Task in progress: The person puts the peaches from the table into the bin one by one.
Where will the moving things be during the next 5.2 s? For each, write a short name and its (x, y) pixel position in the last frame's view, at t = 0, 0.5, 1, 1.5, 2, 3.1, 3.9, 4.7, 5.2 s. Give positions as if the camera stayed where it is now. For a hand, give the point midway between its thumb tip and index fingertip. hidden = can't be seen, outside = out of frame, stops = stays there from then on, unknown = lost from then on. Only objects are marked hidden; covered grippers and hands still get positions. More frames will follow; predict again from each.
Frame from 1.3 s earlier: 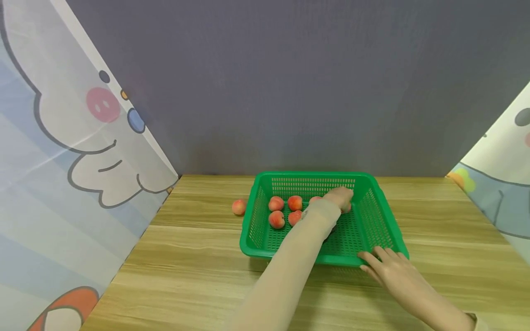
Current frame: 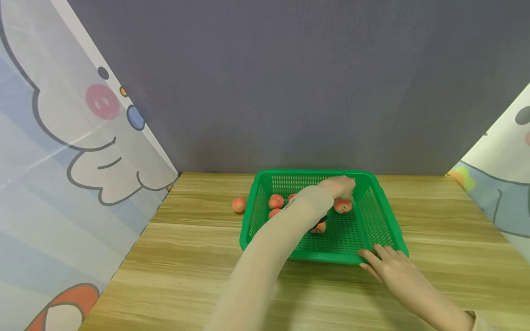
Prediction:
red-orange peach: (239, 205) (239, 205) (239, 205) (239, 205) (239, 205) (240, 203) (240, 202) (236, 192) (237, 183)
left hand: (359, 199) (349, 197) (331, 189) (285, 174) (250, 180) (241, 203) (242, 205) (235, 194) (236, 184)

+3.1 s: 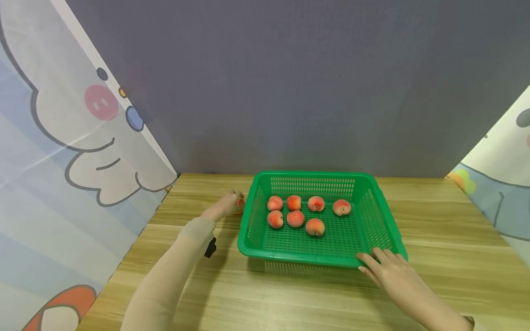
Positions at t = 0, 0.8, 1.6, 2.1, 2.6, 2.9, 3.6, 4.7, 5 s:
red-orange peach: (238, 204) (239, 204) (234, 194) (235, 184) (251, 176) (262, 176) (310, 185) (347, 218) (346, 221)
left hand: (240, 205) (241, 206) (234, 195) (235, 185) (253, 178) (265, 177) (315, 186) (359, 218) (360, 222)

